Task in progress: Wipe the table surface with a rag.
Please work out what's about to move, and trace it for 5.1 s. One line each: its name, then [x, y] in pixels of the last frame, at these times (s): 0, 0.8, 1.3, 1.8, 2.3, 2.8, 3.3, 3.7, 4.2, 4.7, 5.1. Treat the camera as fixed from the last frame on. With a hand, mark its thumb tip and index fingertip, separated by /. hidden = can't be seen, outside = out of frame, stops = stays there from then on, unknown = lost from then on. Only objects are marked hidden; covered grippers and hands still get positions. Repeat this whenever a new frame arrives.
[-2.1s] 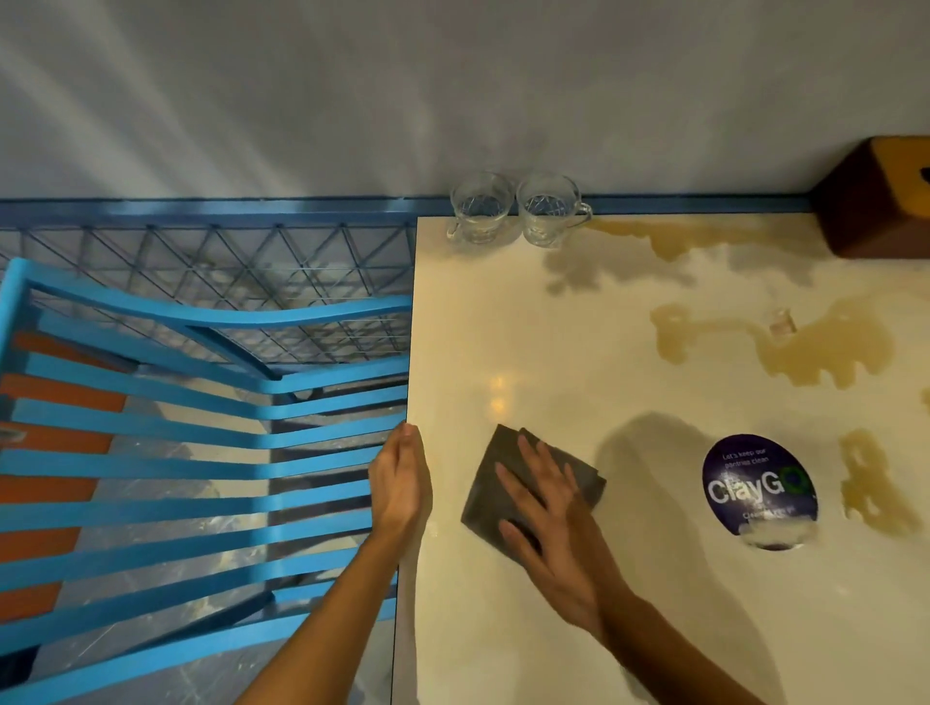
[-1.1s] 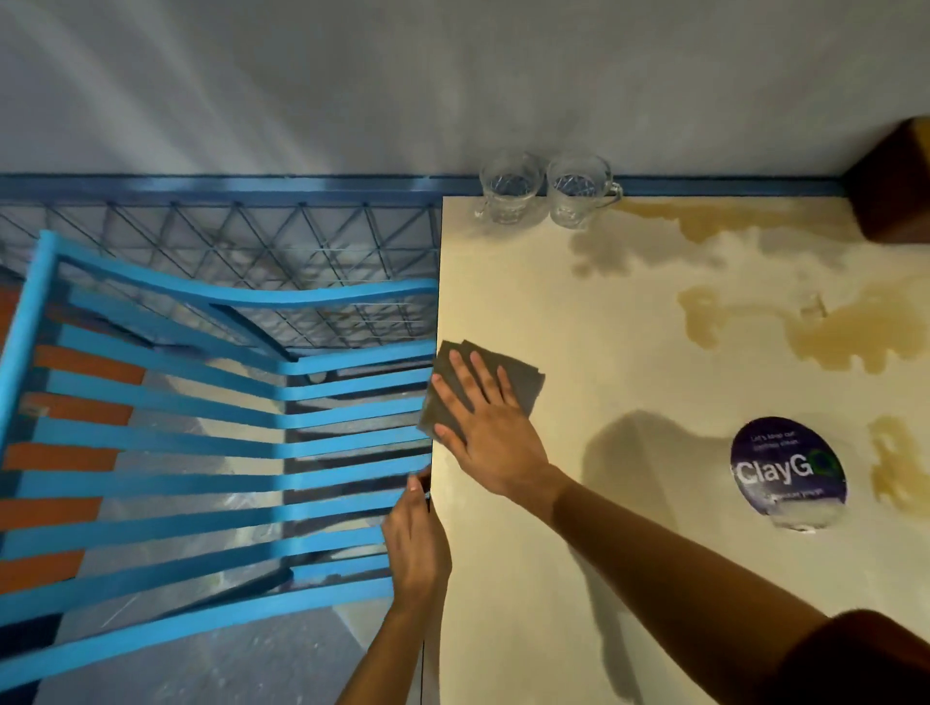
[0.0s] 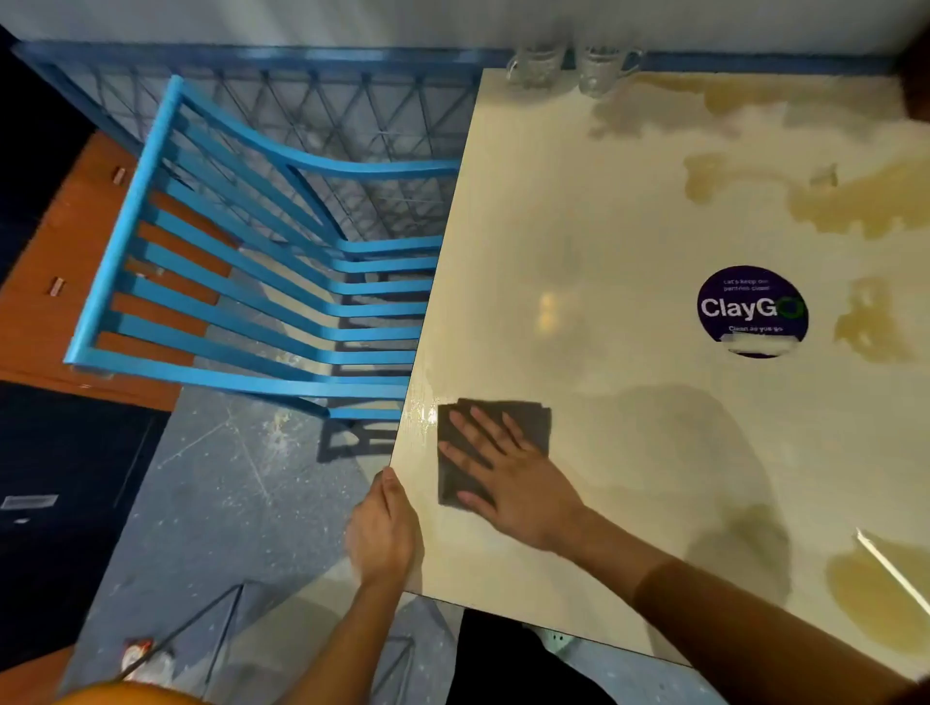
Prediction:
folded grey rag: [493, 452] [510, 559] [550, 335] [556, 541] [593, 410] [742, 459] [789, 523] [777, 616] [896, 572] [925, 583] [750, 597]
left hand: [382, 468]/[403, 484] [397, 448]/[403, 459] [412, 419]/[409, 432] [415, 425]/[397, 398] [484, 424]/[465, 383] [566, 428]/[555, 384] [594, 431]/[585, 383] [598, 433]/[588, 386] [647, 440]/[640, 391] stops
right hand: [460, 493]/[446, 440] [481, 607]/[465, 548] [516, 357]/[521, 315] [539, 582]/[522, 510] [553, 416]/[579, 373] [690, 451]/[723, 405] [735, 518]/[765, 466] [723, 609]/[755, 554] [843, 542]/[885, 508] [865, 552]/[904, 516] [701, 596]/[725, 539]

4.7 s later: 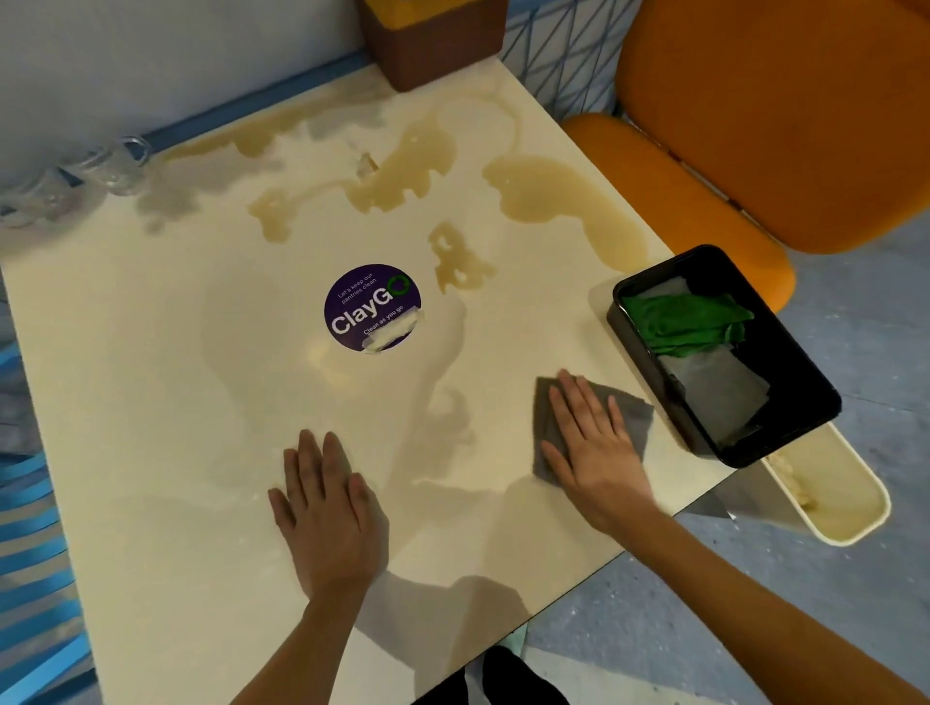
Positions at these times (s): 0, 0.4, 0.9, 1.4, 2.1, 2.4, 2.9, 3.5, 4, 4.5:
folded grey rag: [590, 430] [501, 543] [470, 421] [515, 319] [466, 267] [449, 252] [486, 257] [611, 243] [593, 198] [618, 223]
left hand: [349, 482]/[323, 441] [348, 482]/[322, 441] [346, 485]/[321, 442] [351, 412]/[338, 373] [355, 313]/[349, 291] [360, 316]/[353, 293] [359, 303]/[349, 282] [500, 267]/[480, 247] stops
right hand: [547, 440]/[558, 389] [468, 577]/[461, 510] [425, 439]/[438, 382] [475, 326]/[493, 281] [432, 271]/[444, 230] [419, 269]/[416, 228] [475, 288]/[443, 251] [629, 267]/[583, 252] [595, 220]/[560, 193] [623, 247]/[585, 221]

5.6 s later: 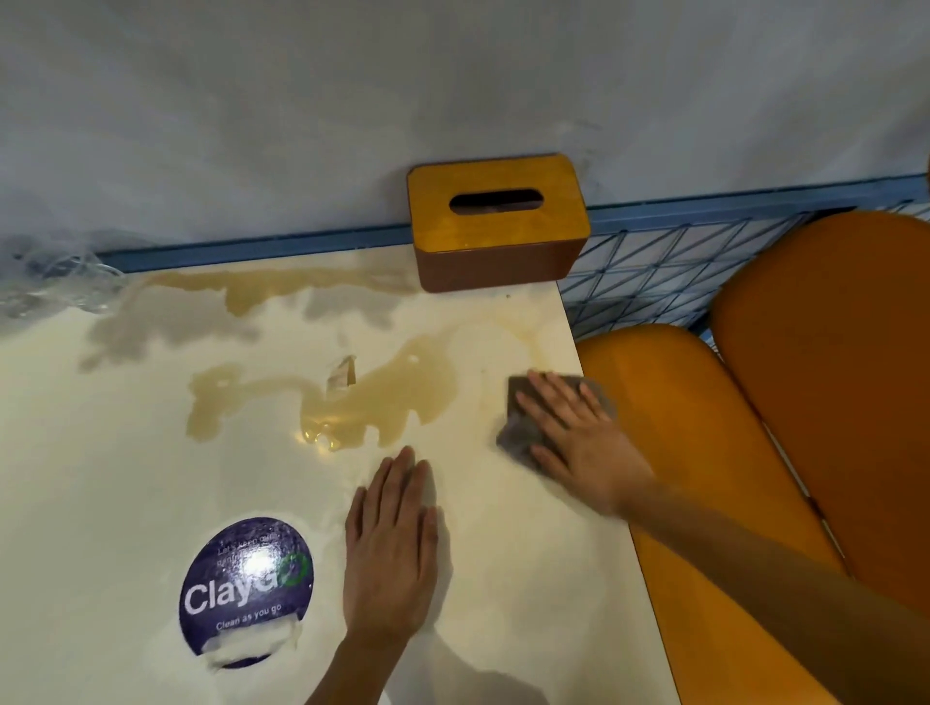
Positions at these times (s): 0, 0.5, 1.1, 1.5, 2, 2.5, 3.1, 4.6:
folded grey rag: [554, 422] [544, 357] [515, 355] [504, 433] [514, 422] [460, 385] [432, 404] [300, 390]
small scrap of paper: [341, 374] [341, 374] [341, 374] [341, 374] [341, 374] [333, 365] [137, 436] [106, 440]
left hand: [425, 512]/[421, 466] [425, 509]/[423, 464] [422, 509]/[418, 462] [387, 496]/[395, 451] [292, 397]/[309, 379] [327, 344]/[327, 345] [135, 437]/[143, 428] [94, 454]/[109, 439]
right hand: [531, 442]/[524, 390] [530, 365]/[535, 321] [491, 375]/[484, 326] [481, 455]/[469, 389] [470, 418]/[482, 367] [415, 368]/[441, 327] [389, 393]/[407, 349] [256, 388]/[272, 341]

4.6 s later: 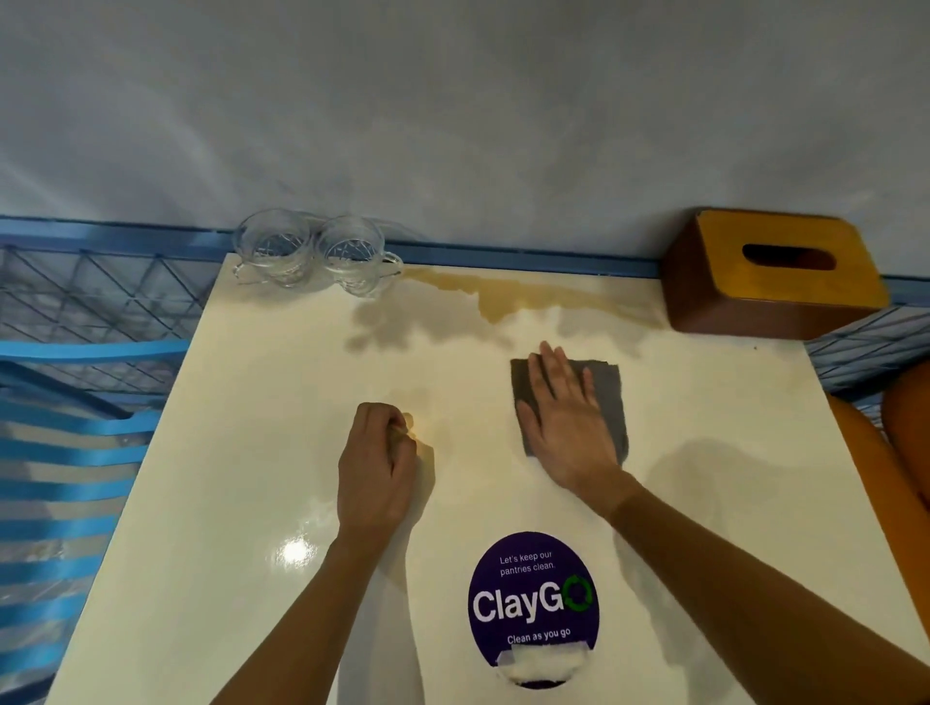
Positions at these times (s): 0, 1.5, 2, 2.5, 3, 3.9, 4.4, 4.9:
folded grey rag: [568, 408] [619, 343] [545, 303] [471, 295] [440, 297] [424, 295] [411, 350] [485, 326]
clear glass mug: [356, 254] [356, 254] [356, 254] [356, 254] [356, 254] [360, 231] [364, 251] [362, 259]
small scrap of paper: [403, 426] [410, 360] hidden hidden hidden hidden hidden hidden
left hand: [396, 438]/[406, 426] [406, 366]/[419, 356] [407, 361]/[418, 351] [350, 311]/[349, 293] [359, 274]/[329, 214] [355, 265]/[352, 194] [360, 286]/[354, 215] [367, 296]/[351, 210]
right hand: [525, 398]/[537, 354] [597, 354]/[599, 314] [518, 313]/[526, 274] [446, 308]/[450, 266] [413, 309]/[413, 268] [395, 307]/[397, 269] [399, 379]/[378, 336] [459, 345]/[461, 302]

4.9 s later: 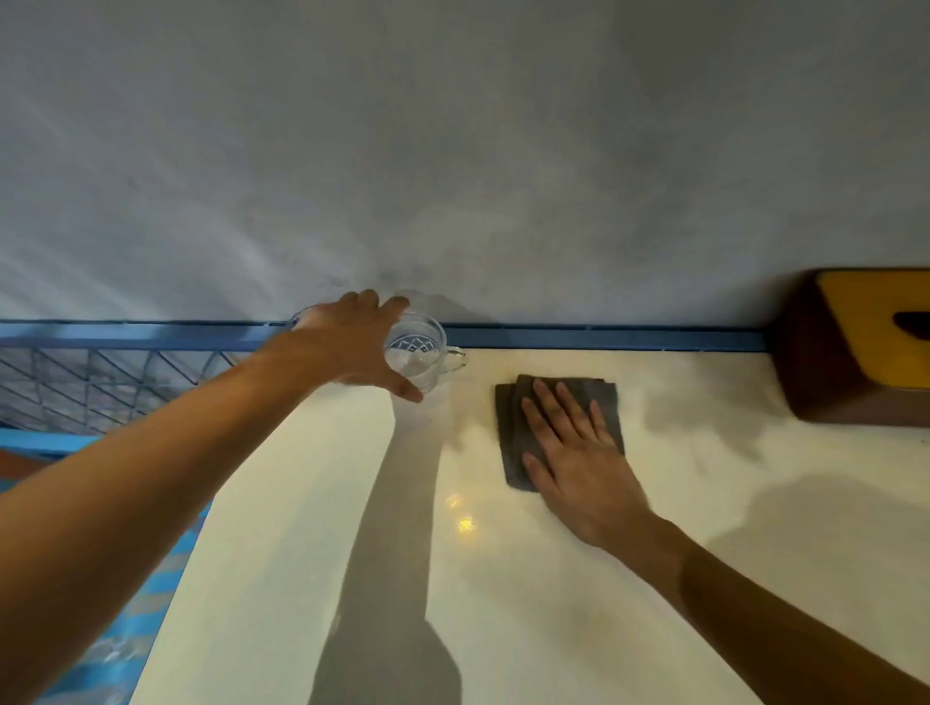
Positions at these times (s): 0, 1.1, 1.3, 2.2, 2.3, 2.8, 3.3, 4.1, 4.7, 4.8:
folded grey rag: [559, 430] outside outside outside outside outside [838, 469] [867, 412] outside [858, 397]
brown tissue box with yellow lid: [857, 346] [857, 346] [857, 346] [630, 337] [608, 336] [636, 347] stops
left hand: [422, 397]/[404, 300] [804, 446]/[812, 452] [841, 369]/[835, 376] [585, 330]/[554, 311] [555, 334]/[523, 318] [673, 426]/[688, 408] [739, 450]/[738, 427] [721, 448]/[718, 419] [730, 456]/[721, 437] [731, 459]/[715, 442]
right hand: [529, 451]/[528, 395] outside outside [777, 353]/[761, 355] [742, 353]/[728, 353] outside [787, 470]/[790, 409] [816, 417]/[802, 367] [869, 394]/[887, 352] [790, 395]/[798, 350]

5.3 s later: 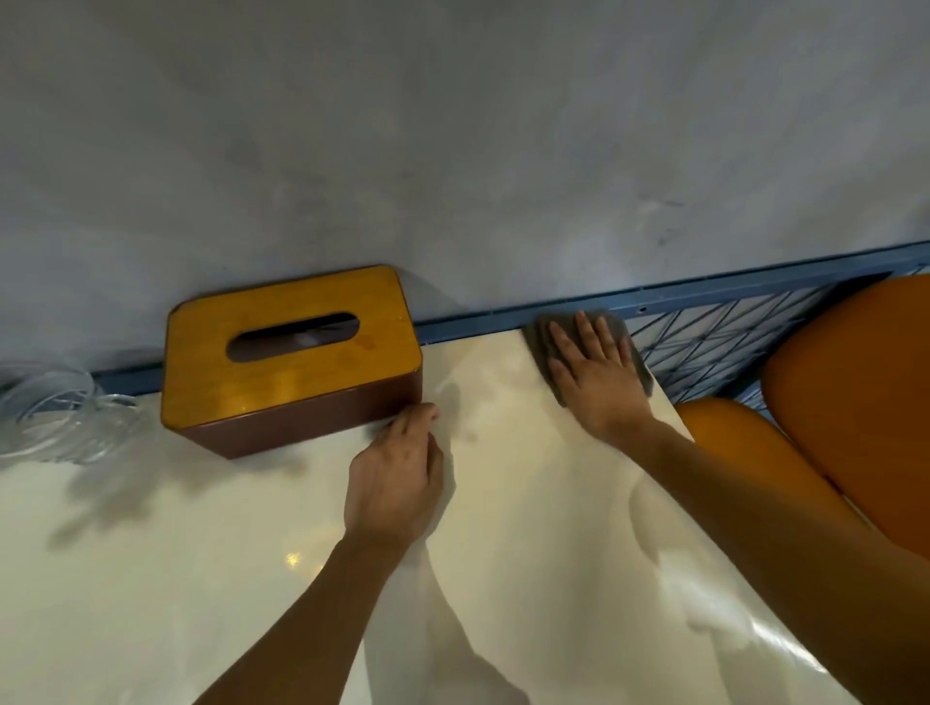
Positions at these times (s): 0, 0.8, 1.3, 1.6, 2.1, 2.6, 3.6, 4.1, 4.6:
folded grey rag: [586, 358] [573, 397] [588, 417] [550, 427] [589, 408] [681, 562] outside outside outside
left hand: [429, 439]/[434, 416] [431, 438]/[433, 415] [430, 449]/[431, 422] [433, 450]/[433, 420] [428, 436]/[434, 417] [446, 549]/[475, 551] outside unknown
right hand: [556, 359]/[559, 321] [545, 413]/[535, 364] [562, 437]/[545, 386] [509, 449]/[507, 395] [552, 413]/[555, 366] [635, 580]/[622, 505] outside unknown

